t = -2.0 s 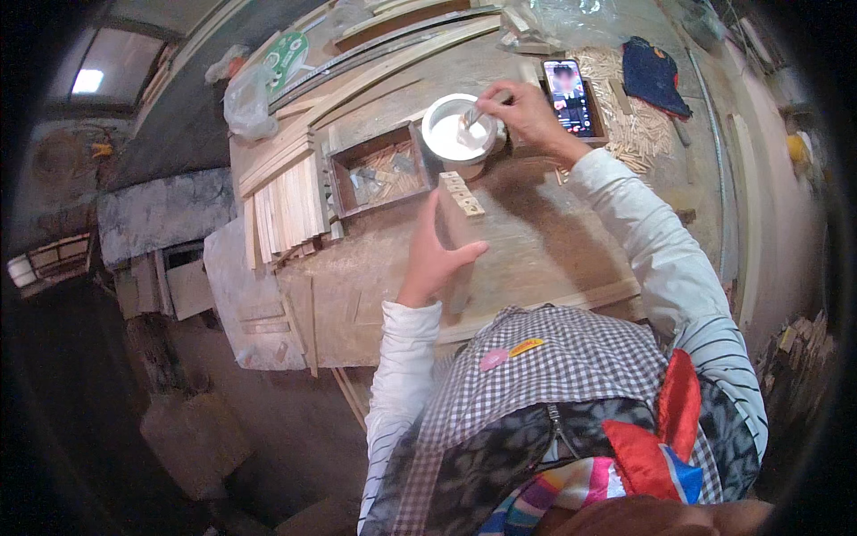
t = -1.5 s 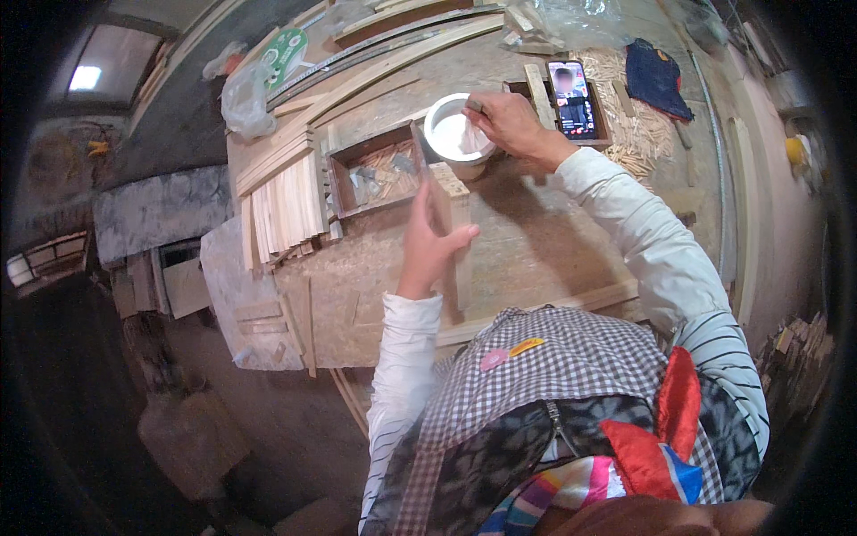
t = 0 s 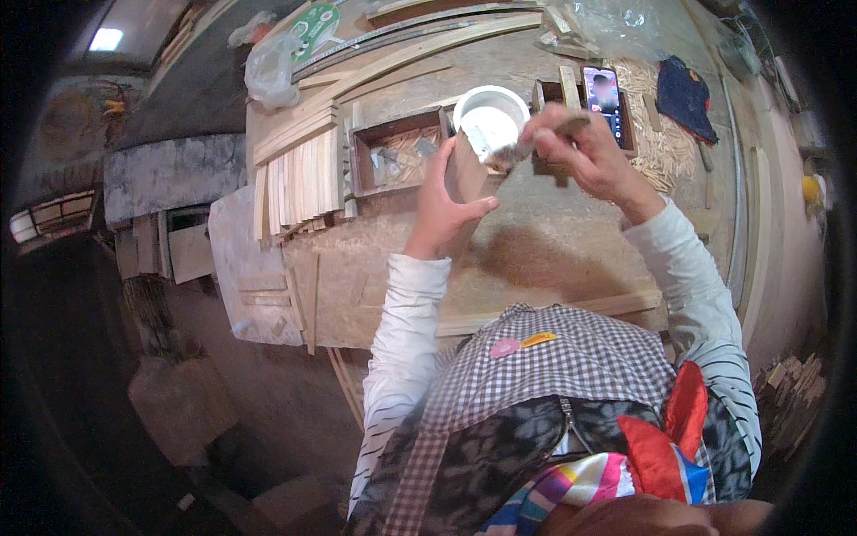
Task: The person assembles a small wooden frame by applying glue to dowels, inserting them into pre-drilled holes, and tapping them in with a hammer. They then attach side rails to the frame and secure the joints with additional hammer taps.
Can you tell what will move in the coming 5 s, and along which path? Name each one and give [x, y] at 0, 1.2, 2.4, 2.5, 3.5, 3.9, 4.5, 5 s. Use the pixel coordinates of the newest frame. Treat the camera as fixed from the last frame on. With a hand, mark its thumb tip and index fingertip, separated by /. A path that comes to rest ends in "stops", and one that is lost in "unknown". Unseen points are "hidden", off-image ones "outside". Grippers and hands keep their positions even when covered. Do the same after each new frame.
glue brush: [533, 142] [540, 136] [540, 97] stops
bundle of short wooden slats: [467, 181] [477, 183] [501, 220] [505, 221] [523, 242] [524, 247] [563, 238] [568, 237]
small wooden dowel: hidden hidden [550, 179] [546, 179] [538, 190] [533, 197] [577, 186] [580, 194]
small wooden dowel: hidden hidden hidden hidden hidden [630, 190] [588, 199] [580, 203]
left hand: [497, 205]/[455, 140] [499, 223]/[469, 144] [516, 254]/[487, 181] [520, 256]/[490, 182] [528, 270]/[512, 201] [535, 276]/[510, 213] [573, 270]/[551, 201] [566, 265]/[558, 204]
right hand: [538, 133]/[529, 138] [549, 105]/[533, 126] [558, 181]/[555, 178] [558, 180]/[553, 178] [590, 185]/[597, 170] [633, 196]/[636, 190] [602, 195]/[590, 195] [593, 202]/[588, 190]

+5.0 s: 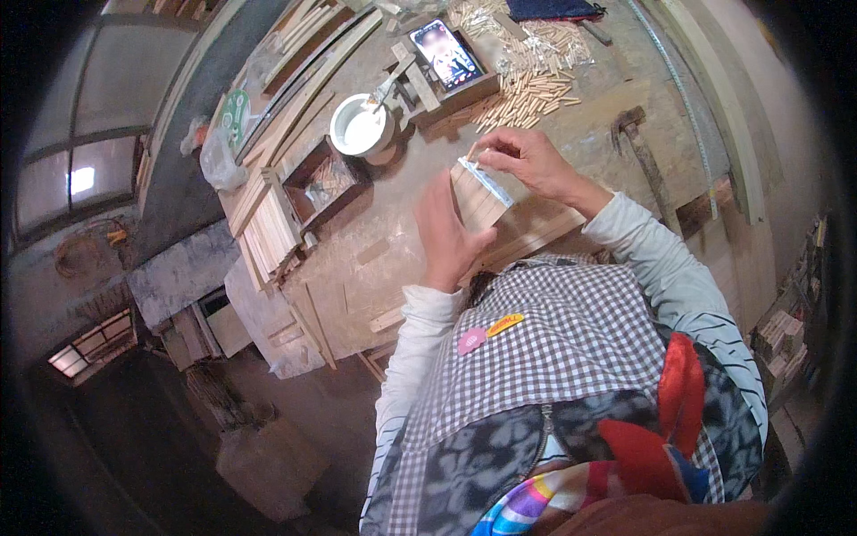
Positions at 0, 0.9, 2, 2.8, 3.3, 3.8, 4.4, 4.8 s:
bundle of short wooden slats: [477, 198] [453, 200] [444, 203] [444, 204] [441, 199] [443, 200] [441, 204] [433, 198]
small wooden dowel: [471, 150] [441, 153] [430, 151] [436, 158] [428, 151] [436, 153] [431, 161] [417, 154]
small wooden dowel: [479, 158] [451, 155] [441, 155] [447, 164] [437, 155] [446, 158] [441, 166] [426, 157]
small wooden dowel: hidden hidden hidden [554, 130] [477, 156] [457, 177] [456, 177] [443, 167]
left hand: [492, 227]/[448, 172] [482, 222]/[429, 176] [470, 230]/[414, 178] [462, 226]/[419, 179] [467, 224]/[413, 177] [465, 225]/[413, 177] [460, 223]/[417, 182] [459, 219]/[407, 177]
right hand: [490, 151]/[487, 140] [546, 117]/[549, 101] [457, 158]/[456, 160] [541, 132]/[553, 120] [488, 150]/[485, 149] [457, 172]/[462, 177] [543, 138]/[543, 130] [493, 148]/[492, 145]

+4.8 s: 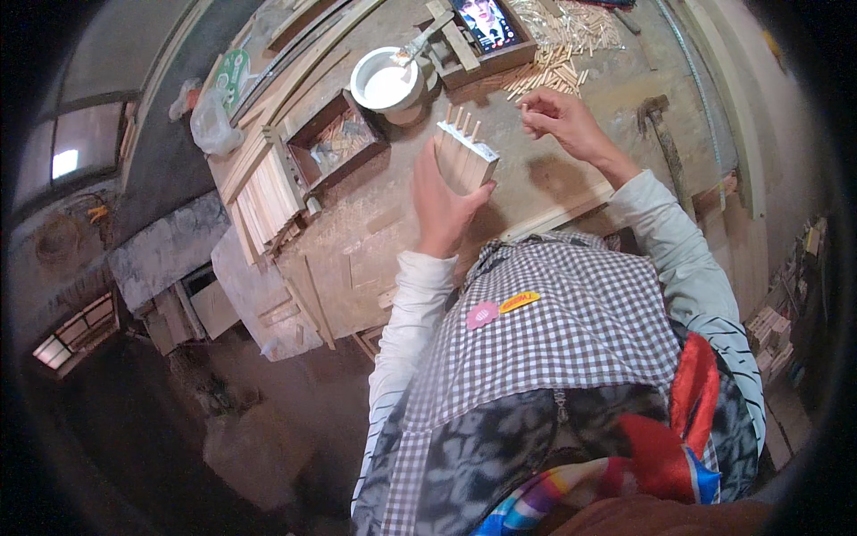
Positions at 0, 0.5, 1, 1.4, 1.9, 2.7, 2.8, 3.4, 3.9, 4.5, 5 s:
bundle of short wooden slats: [462, 162] [464, 162] [460, 164] [451, 164] [405, 175] [378, 152] [380, 149] [403, 147] [449, 144] [475, 164] [483, 166]
claw hammer: [664, 139] [664, 139] [664, 139] [664, 139] [664, 139] [664, 139] [664, 139] [664, 139] [664, 139] [619, 100] [517, 124]
small wooden dowel: [449, 114] [451, 111] [450, 117] [433, 118] [373, 131] [345, 117] [346, 113] [378, 102] [424, 98] hidden hidden
small wooden dowel: [458, 118] [461, 116] [459, 123] [444, 121] [383, 130] [354, 115] [355, 110] [392, 104] [436, 102] hidden hidden
small wooden dowel: [467, 123] [470, 123] [468, 127] [452, 124] [390, 132] [362, 115] [364, 111] [404, 107] [448, 107] hidden hidden
small wooden dowel: [475, 130] [481, 131] [477, 134] [462, 129] [400, 134] [372, 115] [375, 113] [417, 112] [461, 113] hidden hidden
small wooden dowel: [524, 110] [489, 143] [486, 140] [471, 134] [410, 136] [381, 116] [385, 113] [428, 115] [472, 120] hidden hidden
small wooden dowel: hidden hidden [569, 121] [524, 107] [398, 86] [388, 98] [393, 116] [433, 124] [483, 126] hidden hidden
left hand: [488, 187]/[435, 138] [490, 187]/[433, 138] [486, 188]/[435, 141] [480, 184]/[421, 144] [437, 182]/[373, 159] [414, 160]/[344, 145] [418, 158]/[345, 141] [437, 165]/[359, 135] [483, 163]/[408, 116] [506, 191]/[456, 121] [510, 190]/[467, 118]
right hand: [527, 116]/[526, 114] [496, 135]/[494, 138] [561, 121]/[571, 111] [524, 113]/[522, 109] [401, 81]/[404, 77] [382, 89]/[392, 91] [391, 99]/[401, 101] [428, 117]/[445, 110] [583, 107]/[603, 79] [619, 120]/[626, 104] [563, 111]/[540, 87]

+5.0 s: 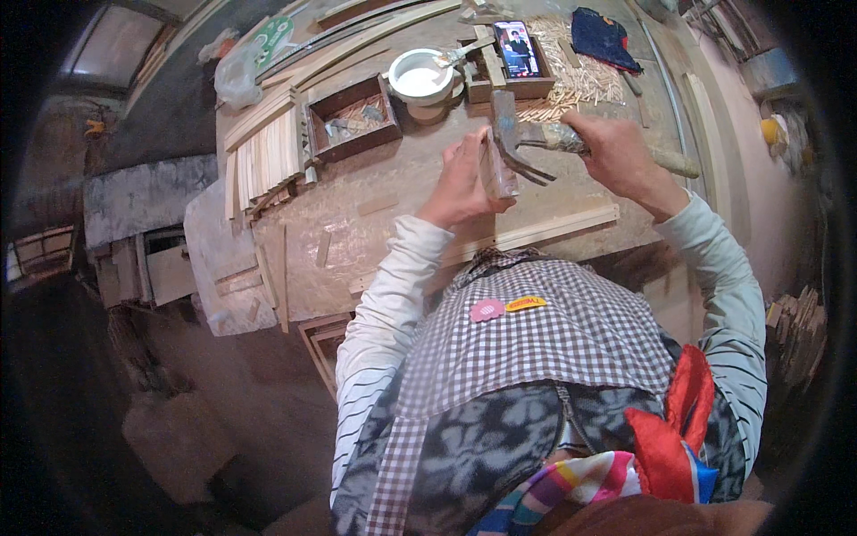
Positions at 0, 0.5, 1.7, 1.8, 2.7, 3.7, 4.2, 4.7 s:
glue brush: [463, 52] [463, 52] [463, 52] [463, 52] [465, 56] [439, 68] [434, 60] [443, 84]
bundle of short wooden slats: [493, 174] [495, 168] [501, 178] [499, 181] [443, 156] [419, 137] [393, 145] [388, 149]
claw hammer: [542, 137] [591, 129] [606, 168] [626, 179] hidden hidden hidden hidden
left hand: [512, 203]/[491, 127] [513, 206]/[491, 129] [515, 213]/[495, 138] [514, 216]/[493, 139] [472, 184]/[418, 119] [445, 153]/[393, 109] [438, 147]/[393, 94] [432, 147]/[388, 95]
right hand: [581, 140]/[567, 114] [591, 152]/[582, 119] [620, 193]/[621, 168] [631, 200]/[641, 184] [488, 62]/[478, 42] [439, 60]/[445, 66] [433, 55]/[442, 66] [438, 78]/[449, 81]

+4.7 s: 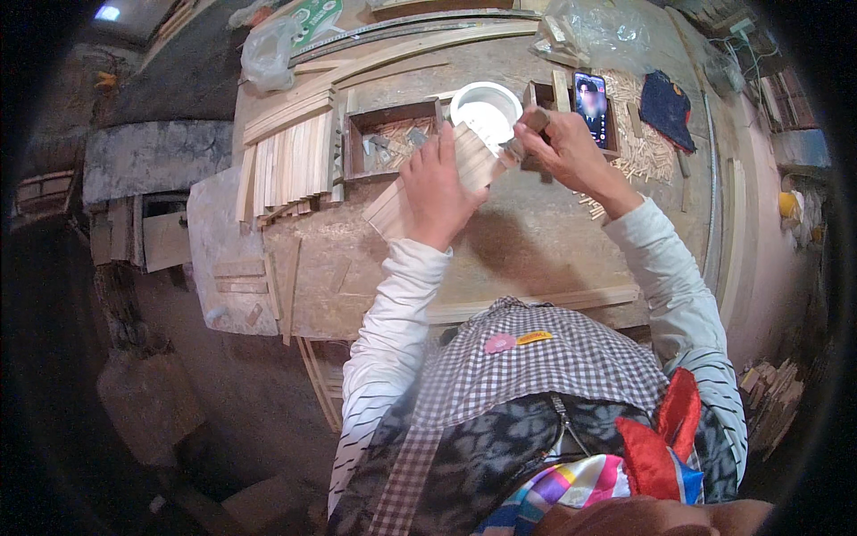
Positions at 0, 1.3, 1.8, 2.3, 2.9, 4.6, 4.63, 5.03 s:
glue brush: [524, 139] [546, 129] [536, 104] [547, 95] stops
bundle of short wooden slats: [435, 184] [469, 223] [430, 192] [394, 146] [379, 152] [393, 135] stops
pair of long wooden rails: [502, 306] [502, 306] [502, 306] [502, 306] [515, 289] [501, 250] [501, 250] [517, 249]
short doweled wooden slat: hidden hidden hidden hidden hidden [294, 212] [296, 214] [349, 236]
short doweled wooden slat: hidden hidden hidden hidden hidden [295, 239] [296, 241] [345, 261]
left hand: [481, 189]/[449, 124] [457, 189]/[495, 169] [414, 140]/[439, 138] [395, 111]/[331, 94] [360, 124]/[329, 124] [277, 205]/[268, 193] [279, 208]/[269, 196] [321, 225]/[311, 208]
right hand: [516, 127]/[522, 129] [550, 123]/[538, 122] [546, 91]/[537, 101] [592, 221]/[594, 209] [564, 293]/[561, 278] [469, 195]/[468, 176] [479, 196]/[478, 174] [549, 263]/[542, 243]

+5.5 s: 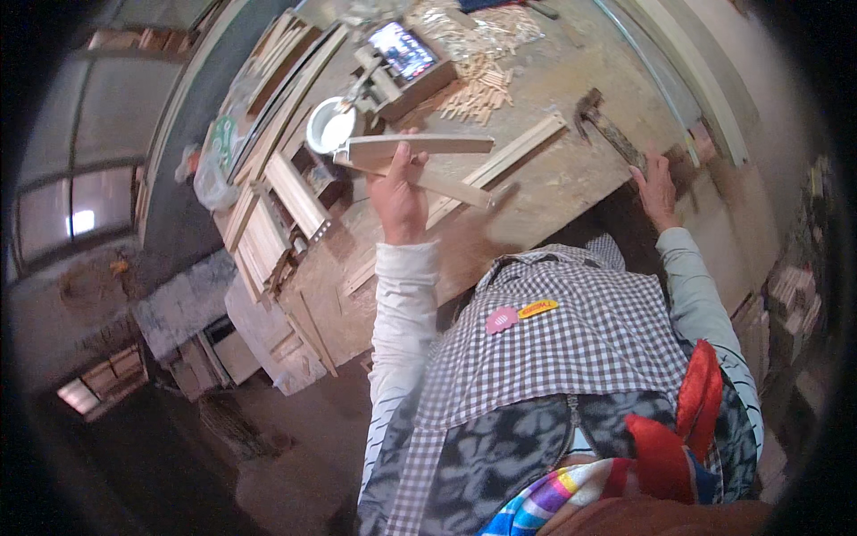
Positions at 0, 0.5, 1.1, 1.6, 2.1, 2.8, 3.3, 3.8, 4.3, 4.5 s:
claw hammer: [612, 133] [643, 175] [644, 168] [636, 93] [633, 84] [611, 96] [610, 107] [607, 117] [515, 194] [422, 243]
short doweled wooden slat: [420, 145] [512, 101] [548, 106] [572, 93] [570, 93] [573, 94] [567, 107] stops
short doweled wooden slat: [422, 178] [499, 130] [515, 121] [543, 90] [542, 92] [555, 92] [448, 165] [394, 220] [428, 208] [427, 208]
left hand: [404, 146]/[389, 133] [493, 97]/[481, 89] [541, 108]/[532, 104] [565, 102]/[560, 92] [565, 102]/[560, 95] [566, 104]/[563, 97] [442, 145]/[443, 147] [386, 221]/[383, 217] [430, 212]/[424, 204] [438, 212]/[431, 202]
right hand: [631, 169]/[646, 153] [644, 219]/[657, 207] [636, 188]/[647, 165] [645, 141]/[627, 89] [636, 134]/[624, 84] [640, 142]/[626, 92] [634, 144]/[625, 96] [633, 147]/[631, 101] [574, 202]/[551, 153] [509, 238]/[467, 199]

